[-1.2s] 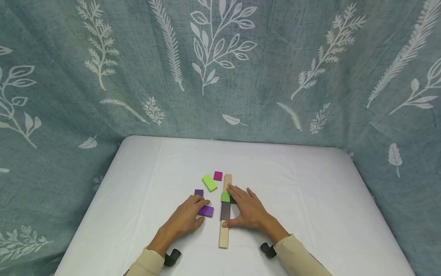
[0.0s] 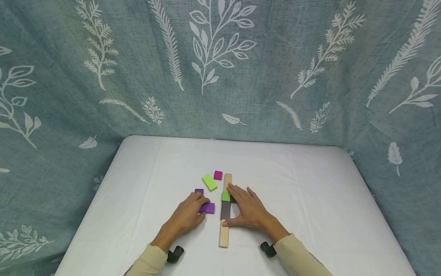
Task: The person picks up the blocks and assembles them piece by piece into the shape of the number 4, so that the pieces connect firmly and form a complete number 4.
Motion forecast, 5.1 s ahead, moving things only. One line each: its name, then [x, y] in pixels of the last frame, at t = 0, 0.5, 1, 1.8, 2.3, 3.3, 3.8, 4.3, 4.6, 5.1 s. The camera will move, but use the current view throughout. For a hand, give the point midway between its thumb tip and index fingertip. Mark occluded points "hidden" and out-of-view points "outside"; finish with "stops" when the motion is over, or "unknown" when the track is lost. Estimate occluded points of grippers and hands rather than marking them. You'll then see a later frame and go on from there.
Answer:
purple rectangular block: [207, 208] [208, 204] [211, 201] [213, 196] stops
dark purple square block: [199, 192] [200, 189] [201, 186] stops
left hand: [213, 205] [214, 201] [217, 198] [219, 193] [220, 193] [221, 193] [220, 192] [215, 187] [207, 183] [207, 185]

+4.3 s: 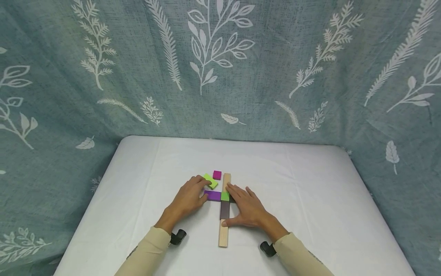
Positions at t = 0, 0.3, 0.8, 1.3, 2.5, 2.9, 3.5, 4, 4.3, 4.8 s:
dark purple square block: [199, 184] [199, 184] [199, 184] [199, 183] [198, 193] stops
left hand: [214, 187] [206, 183] [206, 185] [206, 182] [206, 191] [207, 192] [207, 192] [207, 191] [207, 187] [211, 180]

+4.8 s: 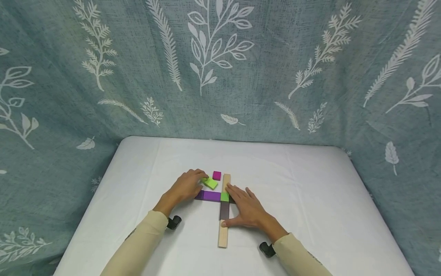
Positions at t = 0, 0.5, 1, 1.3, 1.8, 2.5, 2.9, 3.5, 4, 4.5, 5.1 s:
lime green rectangular block: [209, 182] [210, 182] [210, 182] [210, 182] [206, 179] [201, 177] [202, 180] [202, 181] stops
left hand: [211, 181] [214, 180] [215, 180] [215, 180] [213, 178] [211, 174] [210, 176] [211, 177] [211, 177] [213, 174] [221, 171]

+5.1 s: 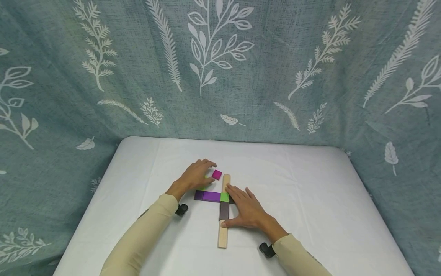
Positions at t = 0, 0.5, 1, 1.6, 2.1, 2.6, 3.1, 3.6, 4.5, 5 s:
magenta square block: [216, 175] [216, 175] [217, 175] [216, 173] [209, 168] [205, 167] [203, 169] stops
left hand: [221, 172] [224, 173] [225, 174] [224, 172] [218, 168] [214, 167] stops

